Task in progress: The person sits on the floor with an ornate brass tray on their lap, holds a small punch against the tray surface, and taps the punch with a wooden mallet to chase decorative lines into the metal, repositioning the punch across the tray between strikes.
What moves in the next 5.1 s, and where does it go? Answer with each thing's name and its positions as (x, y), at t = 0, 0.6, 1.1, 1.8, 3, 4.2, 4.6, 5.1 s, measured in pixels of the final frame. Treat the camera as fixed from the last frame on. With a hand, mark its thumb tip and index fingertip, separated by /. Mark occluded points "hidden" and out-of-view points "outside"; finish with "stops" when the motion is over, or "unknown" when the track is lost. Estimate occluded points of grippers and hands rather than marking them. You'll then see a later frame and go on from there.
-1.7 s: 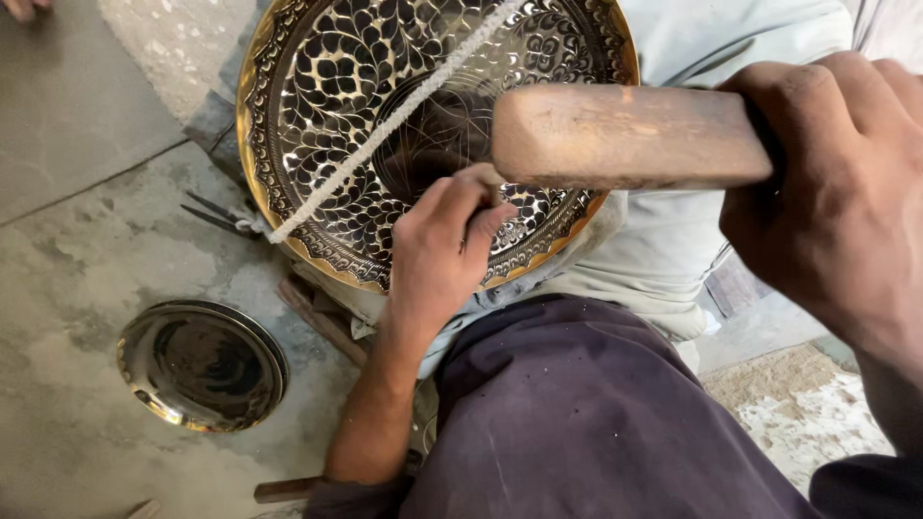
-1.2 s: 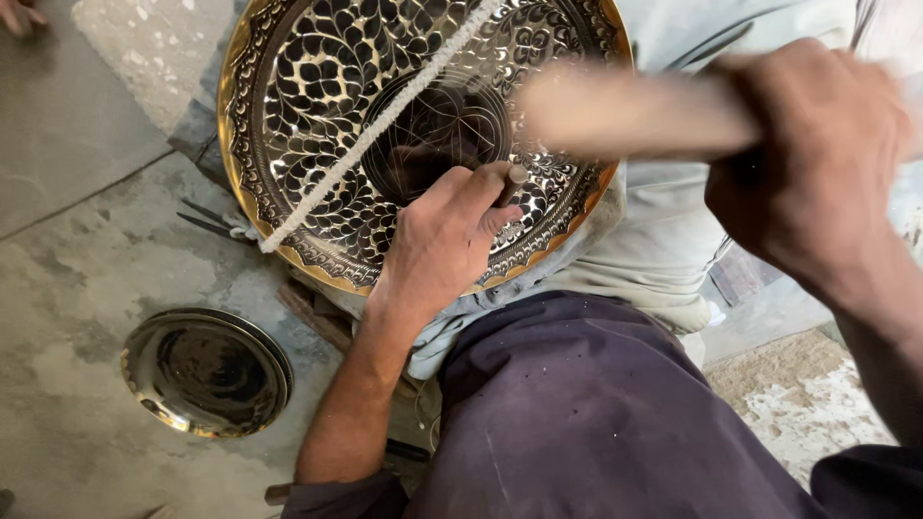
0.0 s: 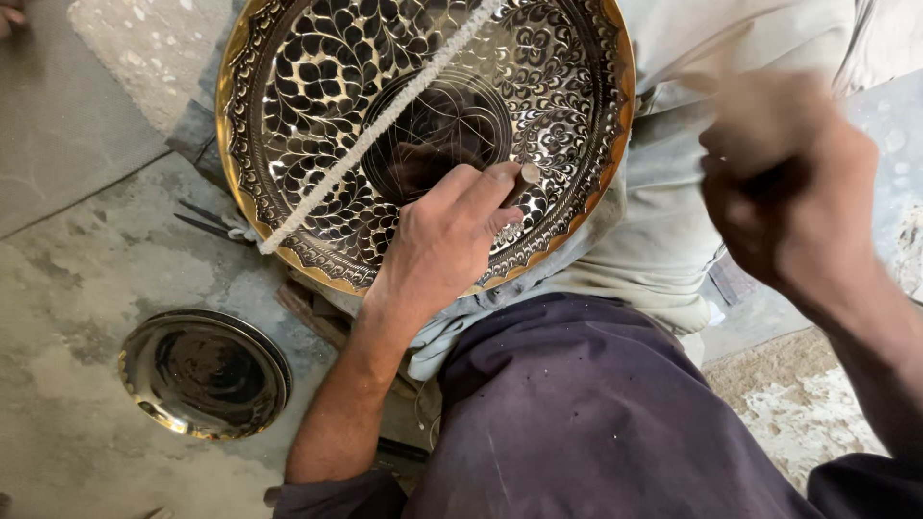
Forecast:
wooden mallet stick: (764, 123) (787, 88) (698, 174) (691, 142) (775, 173) (741, 152) (687, 189) (736, 186)
small metal punch: (519, 185) (526, 181) (522, 179) (501, 190) (497, 195) (540, 186) (543, 185) (549, 188)
left hand: (521, 212)/(518, 172) (518, 211)/(531, 165) (518, 205)/(532, 164) (513, 201)/(496, 179) (521, 227)/(504, 178) (513, 216)/(532, 179) stops
right hand: (710, 173)/(718, 124) (705, 184)/(736, 107) (718, 194)/(737, 136) (763, 155)/(738, 111) (713, 212)/(740, 201) (679, 208)/(730, 156) (689, 234)/(725, 180) (698, 233)/(748, 182)

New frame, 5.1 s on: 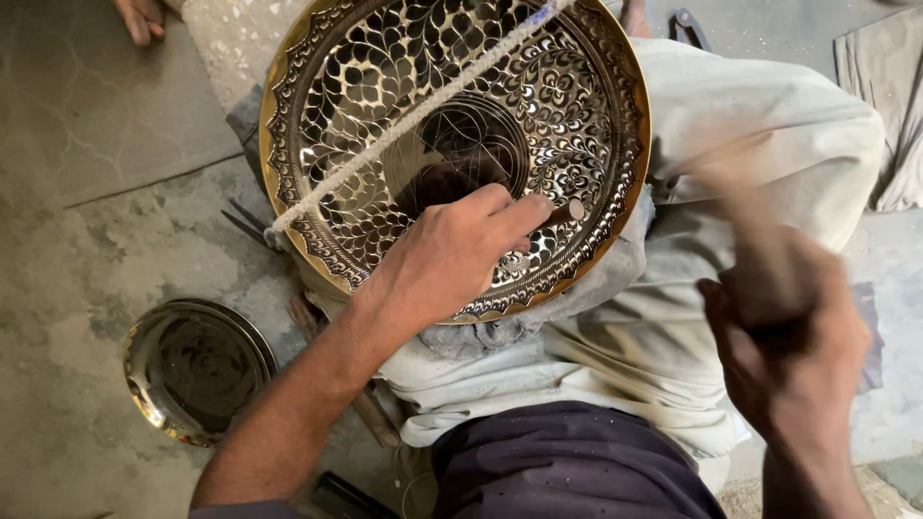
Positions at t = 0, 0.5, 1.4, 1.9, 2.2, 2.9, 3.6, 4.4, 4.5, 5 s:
wooden mallet stick: (757, 245) (740, 263) (749, 245) (810, 203) (822, 268) (810, 300) (757, 302) (763, 296) (725, 285) (712, 244)
small metal punch: (560, 215) (568, 215) (579, 222) (527, 179) (564, 201) (586, 217) (597, 231) (573, 218) (598, 228) (569, 209)
left hand: (513, 235)/(543, 209) (505, 224)/(545, 204) (528, 233)/(545, 214) (528, 218)/(525, 182) (520, 217)/(544, 190) (531, 226)/(564, 205) (531, 230)/(565, 216) (526, 212)/(556, 200) (533, 222)/(560, 210) (523, 227)/(547, 198)
right hand: (713, 290)/(770, 242) (706, 300)/(774, 257) (771, 318)/(814, 281) (759, 300)/(794, 261) (748, 304)/(784, 266) (748, 312)/(793, 263) (724, 340)/(785, 296) (707, 353)/(748, 316) (720, 357)/(758, 321) (726, 312)/(750, 288)

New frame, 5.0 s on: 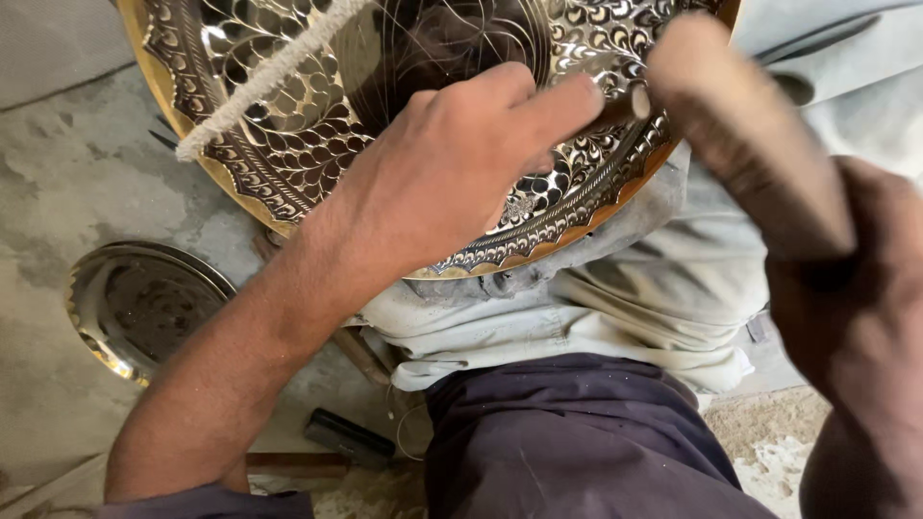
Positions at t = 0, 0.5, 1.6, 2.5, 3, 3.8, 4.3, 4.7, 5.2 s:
wooden mallet stick: (772, 159) (867, 204) (839, 251) (824, 261) (782, 249) (812, 266) (736, 241) (784, 192) outside
small metal punch: (611, 112) (612, 108) (638, 122) (627, 132) (627, 135) (634, 161) (635, 165) (632, 131) (229, 327)
left hand: (544, 140)/(584, 96) (555, 137)/(597, 88) (552, 118)/(605, 102) (539, 128)/(599, 100) (546, 129)/(600, 102) (554, 140)/(598, 127) (561, 134)/(604, 120) (561, 134)/(620, 92) (285, 311)/(223, 302)
right hand: (778, 243)/(816, 213) (768, 285)/(788, 275) (762, 294)/(810, 249) (718, 284)/(895, 220) (734, 306)/(835, 251) (719, 335)/(800, 285) (725, 319)/(812, 263) (781, 297)/(818, 238) (601, 8)/outside

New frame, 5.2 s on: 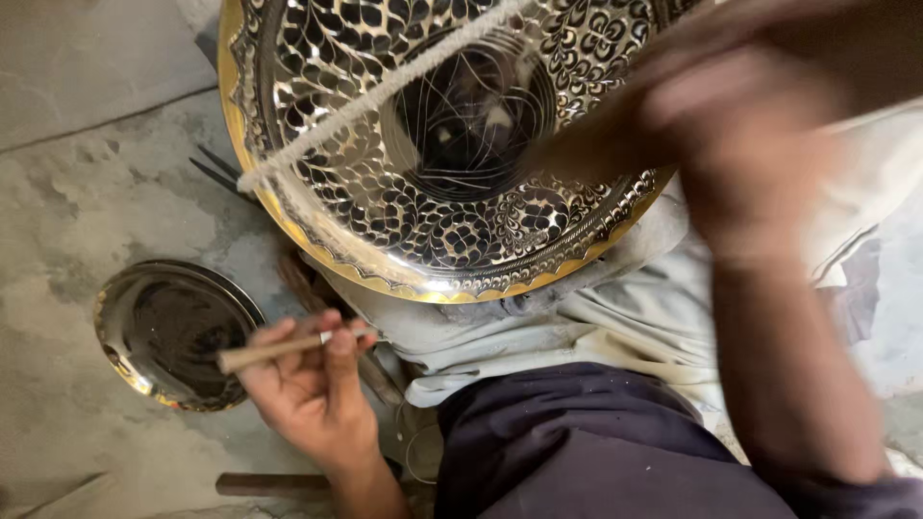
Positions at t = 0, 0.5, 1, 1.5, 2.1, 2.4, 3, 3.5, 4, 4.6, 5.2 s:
wooden mallet stick: (736, 87) (693, 108) (870, 208) outside (876, 79) (915, 87) (888, 161) (874, 139) (853, 218) (846, 254) (834, 225)
small metal punch: (288, 346) (295, 386) (330, 338) (447, 215) (563, 149) (583, 147) (588, 147) (593, 148) (597, 140) (607, 144) (640, 143)
left hand: (338, 332)/(282, 323) (342, 377)/(289, 366) (392, 340)/(331, 311) (489, 196)/(468, 199) (562, 170)/(576, 113) (573, 168)/(596, 107) (580, 163)/(601, 111) (578, 171)/(604, 116) (579, 171)/(616, 115) (583, 172)/(621, 121) (587, 150)/(642, 108)
right hand: (642, 97)/(666, 52) (555, 223)/(588, 128) (796, 234)/(800, 229) (847, 148)/(890, 109) (888, 134)/outside (889, 161)/outside (873, 208)/(874, 89) (850, 228)/(892, 107) (838, 251)/(913, 138) (830, 292)/(889, 178) (842, 264)/(856, 178)

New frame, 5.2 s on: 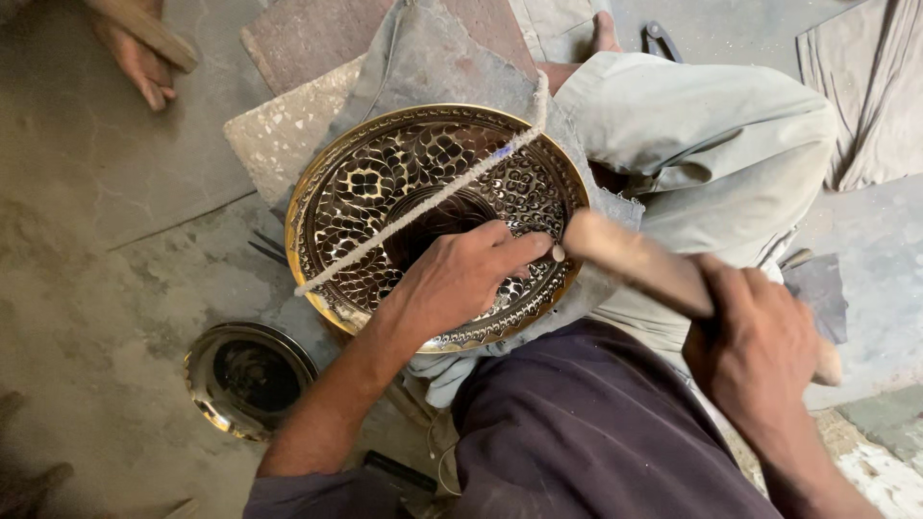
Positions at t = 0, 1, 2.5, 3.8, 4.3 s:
wooden mallet stick: (699, 293) (529, 275) (536, 246) (527, 285) (597, 180)
small metal punch: (548, 255) hidden hidden hidden (460, 284)
left hand: (517, 259)/(545, 235) (478, 292)/(471, 287) (477, 292)/(476, 285) (468, 303)/(444, 297) (481, 279)/(464, 276)
right hand: (711, 318)/(704, 262) (492, 284)/(426, 257) (497, 268)/(468, 231) (539, 271)/(464, 227) (617, 187)/(540, 153)

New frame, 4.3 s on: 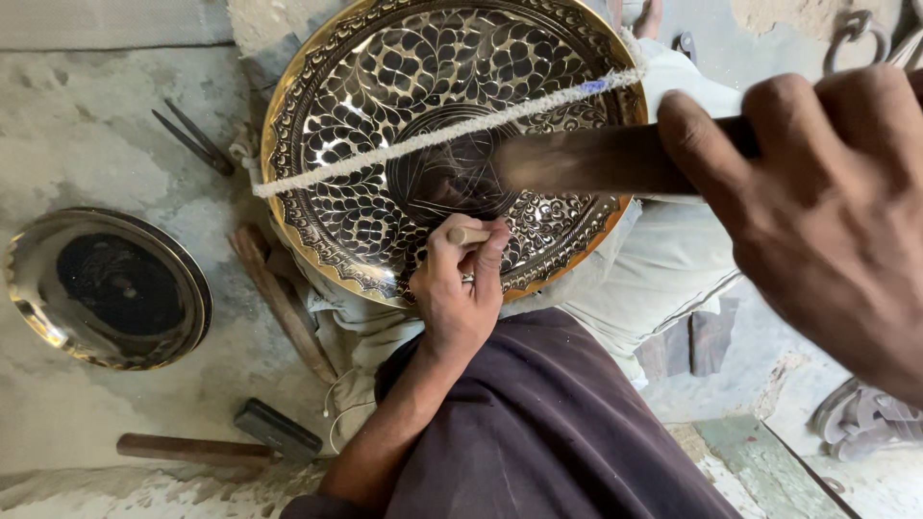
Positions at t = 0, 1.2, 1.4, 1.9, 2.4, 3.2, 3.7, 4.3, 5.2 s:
wooden mallet stick: (721, 156) (606, 208) (606, 219) (679, 206) (639, 204) (643, 202) (629, 157) (624, 162) (634, 182)
left hand: (501, 236)/(479, 227) (497, 250)/(482, 227) (494, 251)/(482, 230) (492, 242)/(481, 220) (490, 252)/(483, 237) (504, 243)/(487, 239) (510, 236)/(493, 227) stops
right hand: (732, 171)/(668, 103) (669, 215)/(623, 135) (681, 235)/(631, 150) (693, 206)/(635, 139) (714, 209)/(654, 137) (737, 192)/(641, 117) (683, 181)/(639, 97) (691, 173)/(629, 103) (702, 192)/(651, 123)

